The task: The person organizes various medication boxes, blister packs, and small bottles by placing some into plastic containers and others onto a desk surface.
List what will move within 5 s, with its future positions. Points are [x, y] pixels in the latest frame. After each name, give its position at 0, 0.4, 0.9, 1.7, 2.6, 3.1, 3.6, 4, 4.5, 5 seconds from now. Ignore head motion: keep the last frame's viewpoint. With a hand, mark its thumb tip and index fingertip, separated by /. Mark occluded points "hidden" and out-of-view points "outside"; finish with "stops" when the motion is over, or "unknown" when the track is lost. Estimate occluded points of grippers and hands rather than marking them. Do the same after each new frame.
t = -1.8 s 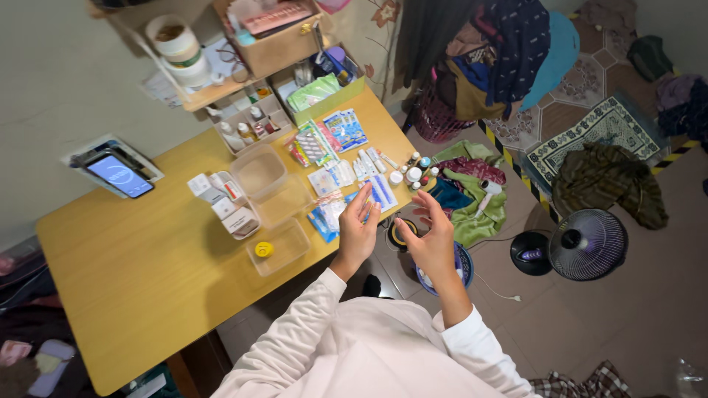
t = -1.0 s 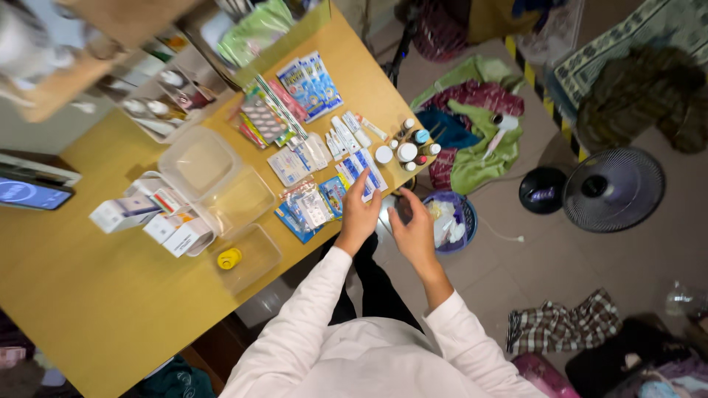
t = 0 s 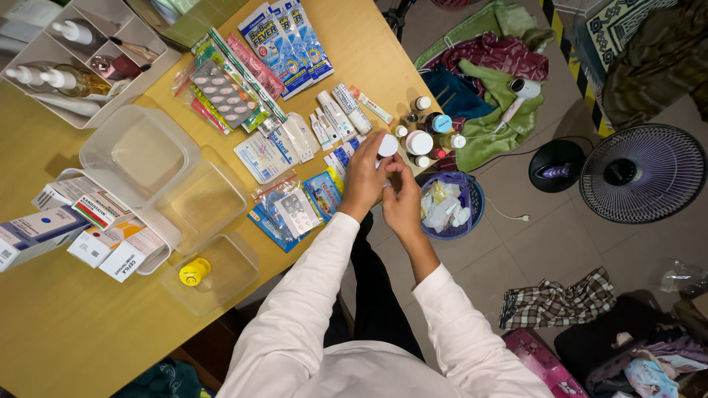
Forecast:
small white jar: [386, 146] [381, 160] [434, 228] outside outside outside outside outside [133, 397] [198, 293]
left hand: [387, 159]/[384, 131] [385, 170]/[376, 138] [434, 265]/[436, 204] outside unknown
right hand: [389, 187]/[388, 168] [400, 195]/[404, 166] [471, 231]/[442, 200] outside unknown

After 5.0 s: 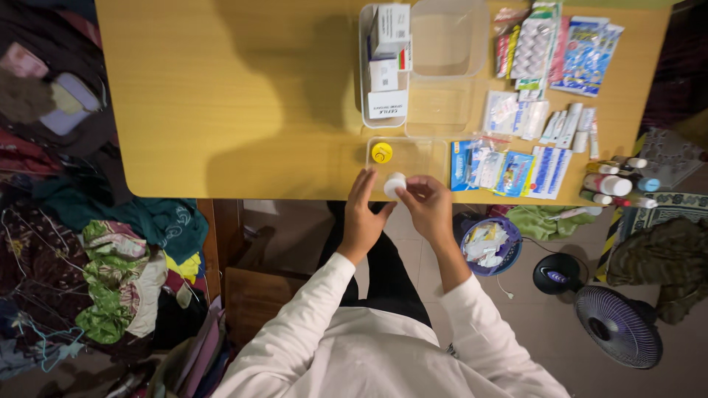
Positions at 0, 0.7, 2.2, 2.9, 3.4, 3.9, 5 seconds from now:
small white jar: [395, 186] [378, 181] [385, 175] stops
yellow oil bottle with white cap: [641, 201] [641, 201] [641, 201] [641, 201] [641, 201] [641, 201] [659, 235]
left hand: [394, 203]/[373, 171] [383, 194]/[367, 168] [499, 236]/[498, 188] [617, 308]/[654, 259] [687, 317]/outside [663, 279]/[678, 245] [643, 244]/[660, 217]
right hand: [399, 190]/[407, 182] [380, 178]/[388, 172] [519, 246]/[591, 226] [629, 336]/outside outside [701, 296]/outside [671, 242]/[686, 240]

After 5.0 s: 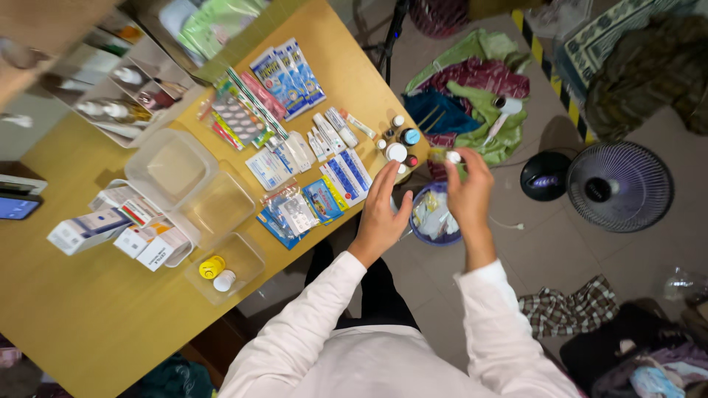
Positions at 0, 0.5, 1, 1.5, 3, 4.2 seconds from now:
yellow oil bottle with white cap: [445, 157] [442, 259] outside outside outside [200, 291]
left hand: [409, 194]/[396, 162] [423, 287]/[434, 245] outside outside outside [220, 298]/[194, 290]
right hand: [449, 161]/[457, 150] [472, 242]/[450, 214] outside/[340, 307] outside outside [208, 294]/[200, 278]

